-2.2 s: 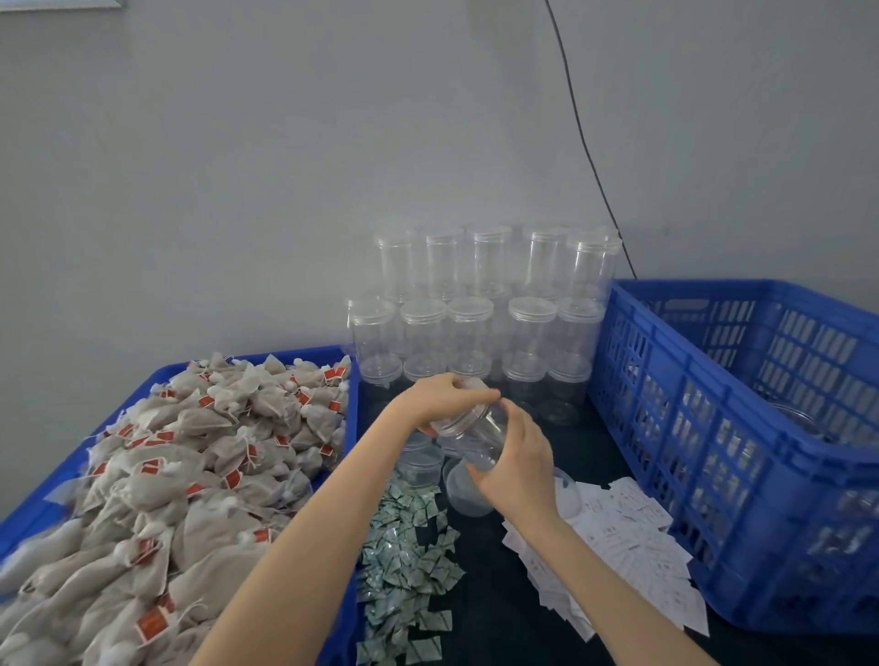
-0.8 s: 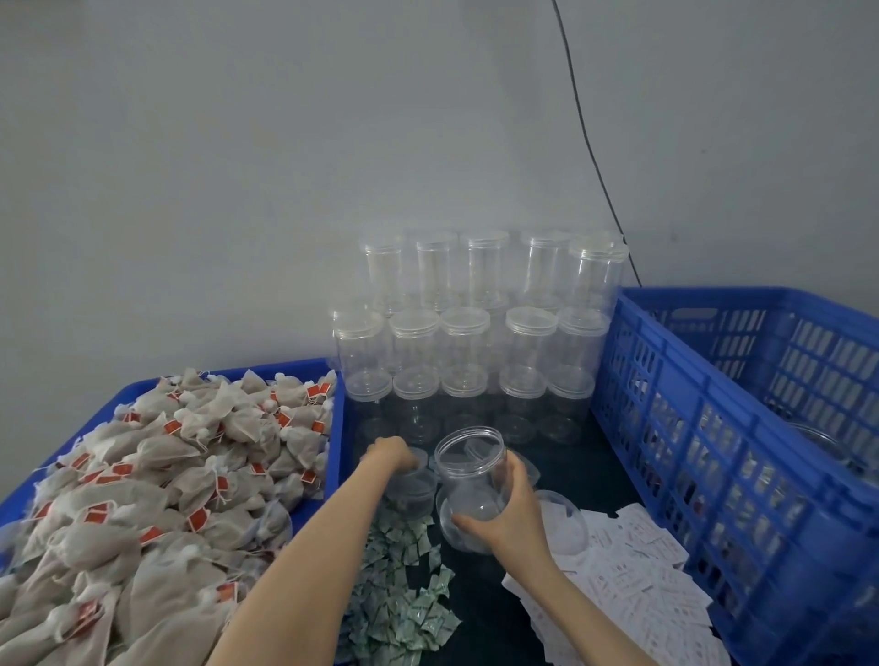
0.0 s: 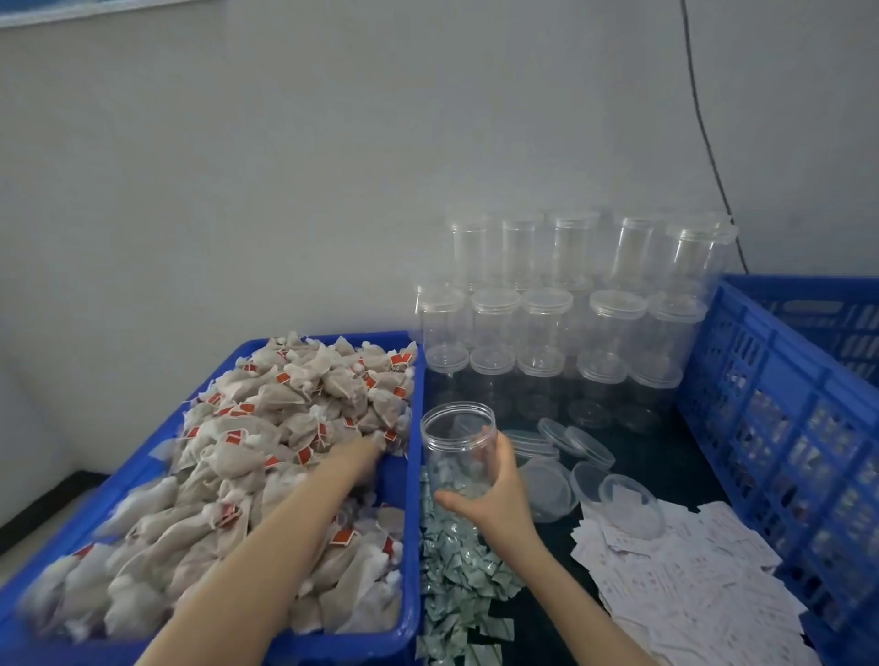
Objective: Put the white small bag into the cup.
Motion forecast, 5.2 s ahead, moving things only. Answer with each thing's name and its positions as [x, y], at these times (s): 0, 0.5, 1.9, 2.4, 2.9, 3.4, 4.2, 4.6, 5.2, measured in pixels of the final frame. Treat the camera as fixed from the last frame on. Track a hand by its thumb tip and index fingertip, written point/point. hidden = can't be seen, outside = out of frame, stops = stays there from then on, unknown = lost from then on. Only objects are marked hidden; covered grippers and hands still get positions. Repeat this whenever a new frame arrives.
clear plastic jar: [461, 450] [453, 464] [457, 489] [452, 513] [459, 511] [460, 511] [457, 520] [455, 517] [469, 513]
white tea bag with red tag: hidden [383, 424] [452, 524] [449, 550] [452, 541] hidden hidden hidden hidden
white tea bag with red tag: hidden hidden [382, 536] [363, 481] [466, 483] [465, 538] [462, 547] [460, 546] hidden
white tea bag with red tag: hidden hidden hidden hidden hidden [377, 556] [381, 478] [440, 434] [469, 519]
left hand: [370, 474]/[378, 454] [384, 427]/[388, 420] [387, 543]/[388, 530] [367, 460]/[357, 474] [458, 462]/[467, 454] [384, 565]/[394, 563] [378, 451]/[380, 452] [428, 403]/[434, 402] [415, 442]/[421, 443]
right hand: [430, 499]/[473, 427] [423, 517]/[464, 441] [427, 550]/[465, 464] [425, 588]/[462, 484] [423, 568]/[465, 471] [427, 574]/[470, 482] [422, 585]/[469, 488] [423, 581]/[467, 482] [438, 575]/[478, 484]

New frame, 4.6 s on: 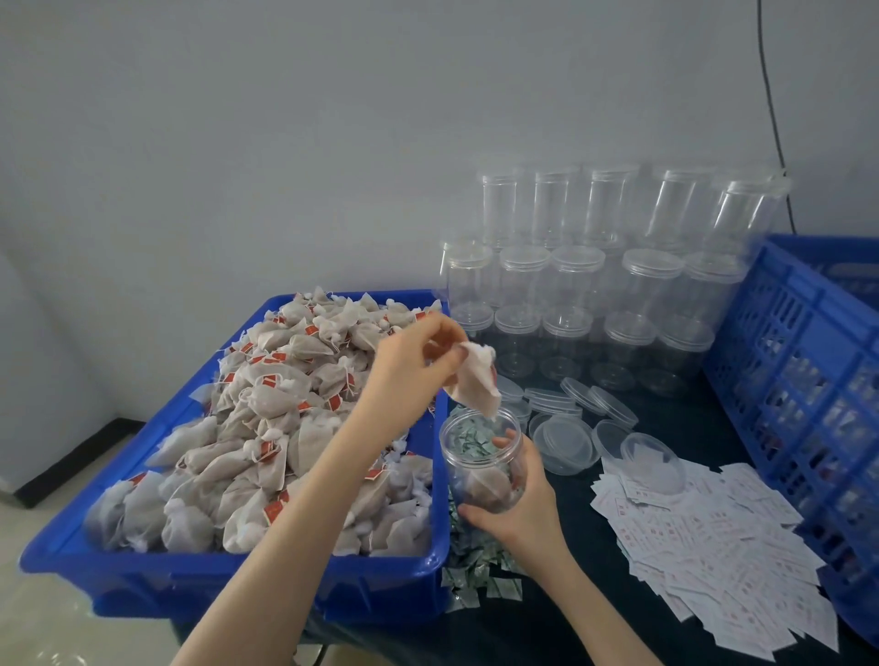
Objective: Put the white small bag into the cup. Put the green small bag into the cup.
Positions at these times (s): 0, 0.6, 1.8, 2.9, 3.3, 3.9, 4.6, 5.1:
clear plastic jar: [483, 461] [497, 458] [493, 469] [495, 468] [488, 467] [486, 469] [541, 476] [590, 474]
white tea bag with red tag: [474, 379] [497, 463] hidden hidden hidden hidden hidden hidden
white tea bag with red tag: hidden hidden hidden [377, 481] [418, 441] [475, 345] [546, 460] [594, 467]
left hand: [462, 349]/[469, 347] [445, 390]/[450, 391] [498, 451]/[497, 461] [384, 482]/[392, 470] [419, 419]/[424, 423] [466, 316]/[471, 314] [548, 458]/[558, 470] [533, 472]/[532, 467]
right hand: [452, 517]/[495, 430] [467, 512]/[506, 432] [456, 519]/[503, 432] [461, 525]/[503, 441] [457, 524]/[498, 442] [455, 525]/[498, 441] [500, 522]/[549, 443] [549, 523]/[600, 450]

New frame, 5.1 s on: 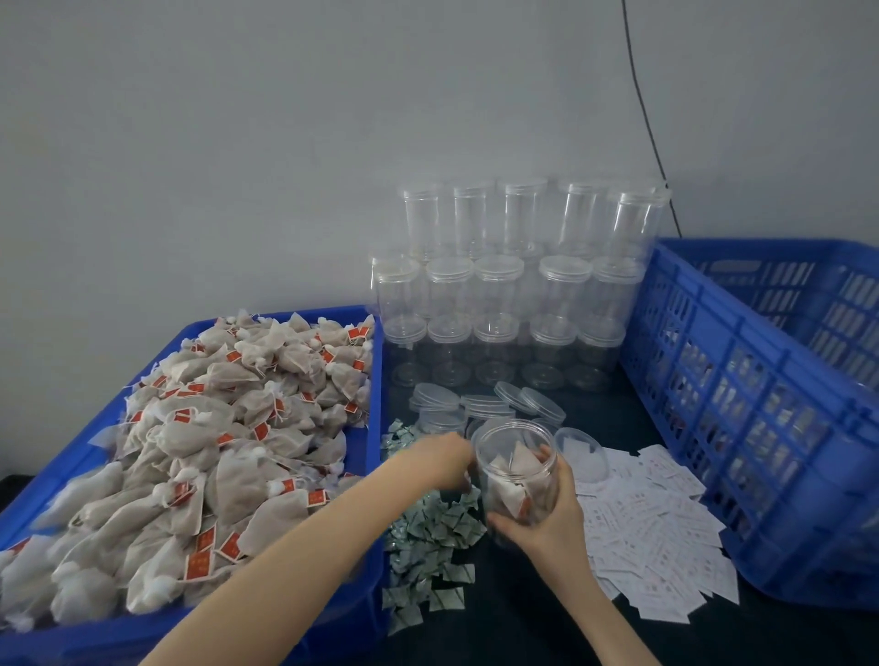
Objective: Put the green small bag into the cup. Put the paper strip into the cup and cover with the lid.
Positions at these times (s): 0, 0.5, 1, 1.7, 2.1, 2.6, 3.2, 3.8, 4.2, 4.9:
clear plastic jar: [518, 474] [523, 476] [526, 479] [555, 486] [620, 462] [652, 468] [661, 467] [635, 472] [625, 471] [623, 384]
white tea bag with red tag: [521, 467] [525, 468] [531, 471] [590, 464] [623, 460] [657, 466] [666, 464] hidden hidden hidden
small green sachet: hidden [466, 493] [462, 417] [556, 455] [606, 447] [636, 454] [646, 453] hidden hidden hidden
white paper slip: hidden hidden hidden hidden hidden [587, 513] [592, 437] [632, 456] [626, 459] [619, 364]
left hand: [468, 479]/[468, 473] [454, 490]/[462, 478] [466, 418]/[473, 416] [548, 452]/[554, 455] [568, 444]/[562, 441] [590, 498]/[580, 501] [586, 429]/[592, 430] [625, 455]/[636, 440] [596, 444]/[620, 465] [645, 372]/[601, 327]
right hand: [482, 527]/[526, 450] [489, 528]/[532, 448] [491, 532]/[533, 454] [520, 530]/[564, 455] [576, 502]/[633, 440] [612, 513]/[666, 450] [617, 510]/[674, 447] [598, 516]/[648, 446] [586, 517]/[636, 448] [629, 382]/[633, 341]

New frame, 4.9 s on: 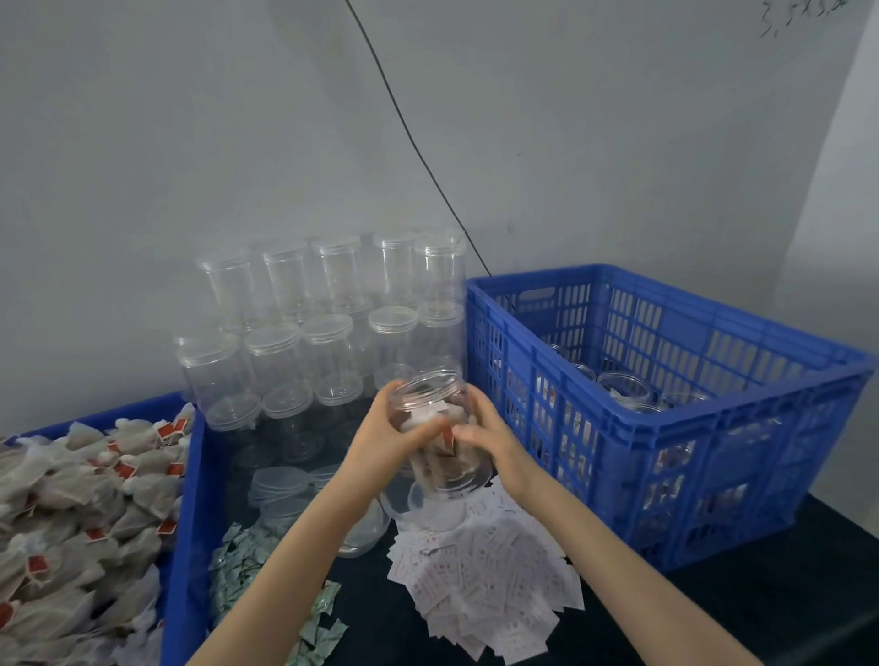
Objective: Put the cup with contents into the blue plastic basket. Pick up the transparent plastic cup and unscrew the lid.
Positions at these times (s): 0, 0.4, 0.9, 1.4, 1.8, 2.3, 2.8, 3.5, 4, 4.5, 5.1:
clear plastic jar: [441, 434] [441, 430] [465, 336] [530, 273] [582, 316] [589, 369] [583, 372] hidden hidden hidden hidden
clear plastic jar: [441, 272] [441, 272] [441, 272] [441, 272] [441, 272] [441, 272] [441, 272] [441, 272] [441, 271] [388, 283] [319, 421]
clear plastic lid: [439, 242] [439, 242] [439, 242] [439, 242] [439, 242] [439, 242] [439, 242] [439, 242] [440, 245] [378, 253] [315, 365]
left hand: [450, 422]/[416, 379] [457, 419]/[428, 369] [457, 381]/[428, 340] [468, 373]/[483, 361] [465, 369]/[480, 361] [464, 367]/[479, 359] [451, 373]/[464, 365] [369, 351]/[385, 345] [347, 376]/[360, 369] [348, 340]/[324, 299] [328, 366]/[317, 340]
right hand: [442, 433]/[448, 387] [401, 403]/[415, 361] [431, 284]/[451, 273] [510, 238]/[535, 225] [559, 302]/[580, 282] [571, 357]/[585, 335] [565, 350]/[578, 345] [420, 276]/[425, 277] [411, 277]/[476, 260] [361, 303]/[413, 254] [296, 436]/[308, 383]

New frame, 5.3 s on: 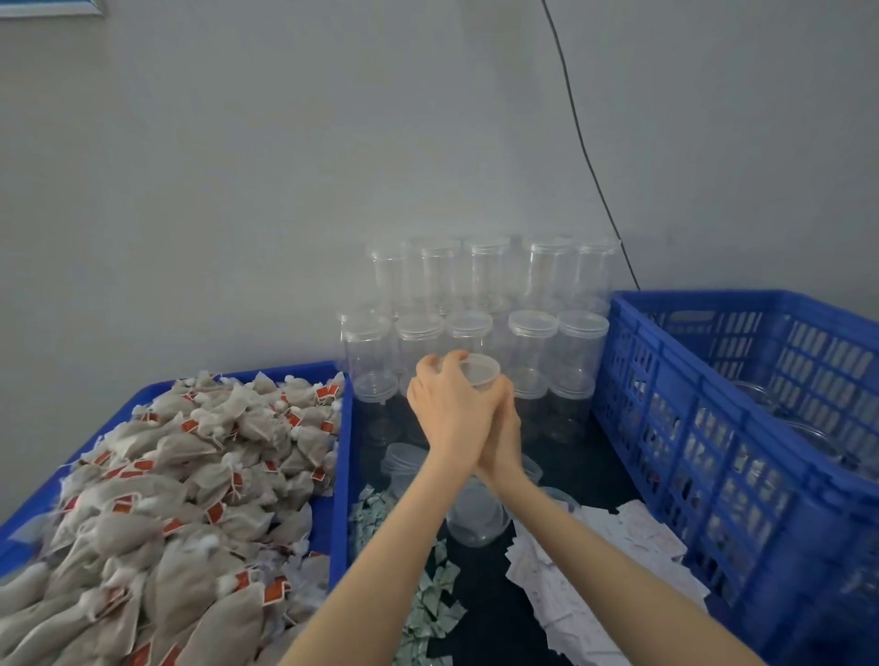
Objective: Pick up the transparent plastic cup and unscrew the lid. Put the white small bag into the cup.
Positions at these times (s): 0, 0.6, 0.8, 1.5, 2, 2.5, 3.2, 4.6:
clear plastic jar: [470, 419] [469, 454] [472, 459] [474, 471] [470, 475] [476, 507] [526, 490] [406, 489]
clear plastic lid: [471, 369] [470, 401] [473, 405] [474, 422] [466, 433] [469, 467] [457, 418] hidden
left hand: [498, 375]/[459, 350] [497, 413]/[474, 368] [510, 417]/[458, 377] [505, 429]/[454, 385] [496, 429]/[443, 403] [476, 495]/[491, 429] [475, 438]/[450, 398] [306, 470]/[305, 437]
right hand: [461, 391]/[462, 385] [443, 466]/[462, 412] [449, 455]/[474, 426] [454, 479]/[477, 440] [434, 487]/[473, 442] [454, 541]/[469, 467] [493, 507]/[538, 456] [373, 526]/[413, 457]

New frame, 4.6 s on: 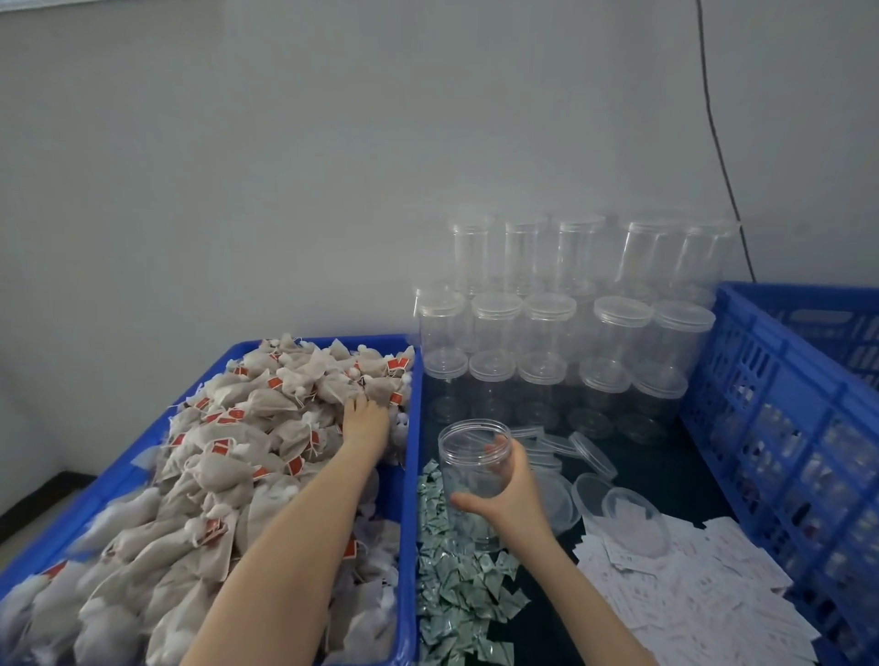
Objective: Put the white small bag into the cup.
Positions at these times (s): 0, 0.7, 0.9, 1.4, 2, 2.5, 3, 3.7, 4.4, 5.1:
clear plastic jar: [477, 468] [455, 455] [455, 465] [457, 468] [464, 472] [459, 470] [472, 473] [473, 468] [475, 473] [475, 475]
white tea bag with red tag: [363, 401] [448, 376] [464, 427] [459, 496] [468, 499] [463, 497] [476, 499] hidden hidden hidden
white tea bag with red tag: hidden hidden hidden [358, 387] [348, 399] [453, 380] [485, 384] [484, 483] stops
white tea bag with red tag: hidden hidden hidden hidden hidden hidden hidden hidden [357, 427] [390, 409]
left hand: [376, 436]/[377, 405] [442, 376]/[452, 363] [452, 423]/[457, 427] [359, 401]/[367, 395] [348, 404]/[347, 409] [455, 371]/[465, 364] [488, 374]/[496, 366] [446, 397]/[453, 395] [363, 437]/[363, 422] [380, 397]/[382, 407]
right hand: [443, 500]/[486, 438] [425, 487]/[463, 425] [425, 494]/[461, 429] [428, 507]/[465, 437] [436, 511]/[475, 440] [432, 509]/[466, 444] [442, 510]/[478, 446] [438, 511]/[481, 441] [444, 512]/[493, 437] [445, 513]/[493, 439]

